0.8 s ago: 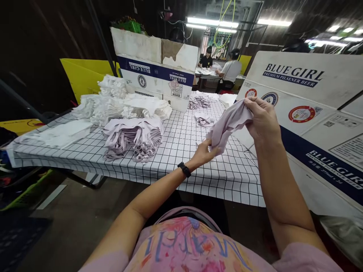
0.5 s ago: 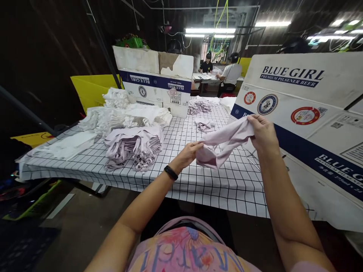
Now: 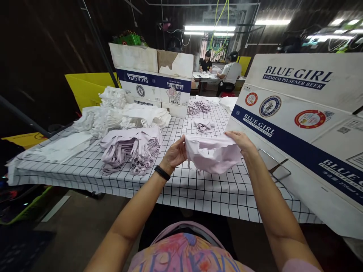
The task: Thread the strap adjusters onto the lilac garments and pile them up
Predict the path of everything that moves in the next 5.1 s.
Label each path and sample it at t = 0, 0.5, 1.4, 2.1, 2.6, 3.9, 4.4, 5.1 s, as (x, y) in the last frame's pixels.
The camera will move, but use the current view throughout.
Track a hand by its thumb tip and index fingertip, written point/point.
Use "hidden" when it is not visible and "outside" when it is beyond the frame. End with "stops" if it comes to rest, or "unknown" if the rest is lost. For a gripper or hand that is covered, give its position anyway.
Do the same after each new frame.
lilac strappy garment: (212, 153) (192, 156) (203, 147) (219, 152) (212, 142) (210, 126) (220, 119) (200, 164)
left hand: (186, 135)/(191, 137) (184, 140)/(189, 140) (192, 148)/(191, 160) (208, 144)/(201, 149) (189, 133)/(185, 136) (177, 109)/(174, 108) (168, 99)/(165, 81) (181, 147)/(179, 145)
right hand: (223, 132)/(225, 135) (205, 144)/(195, 150) (212, 133)/(214, 142) (238, 130)/(239, 136) (245, 128)/(243, 130) unknown

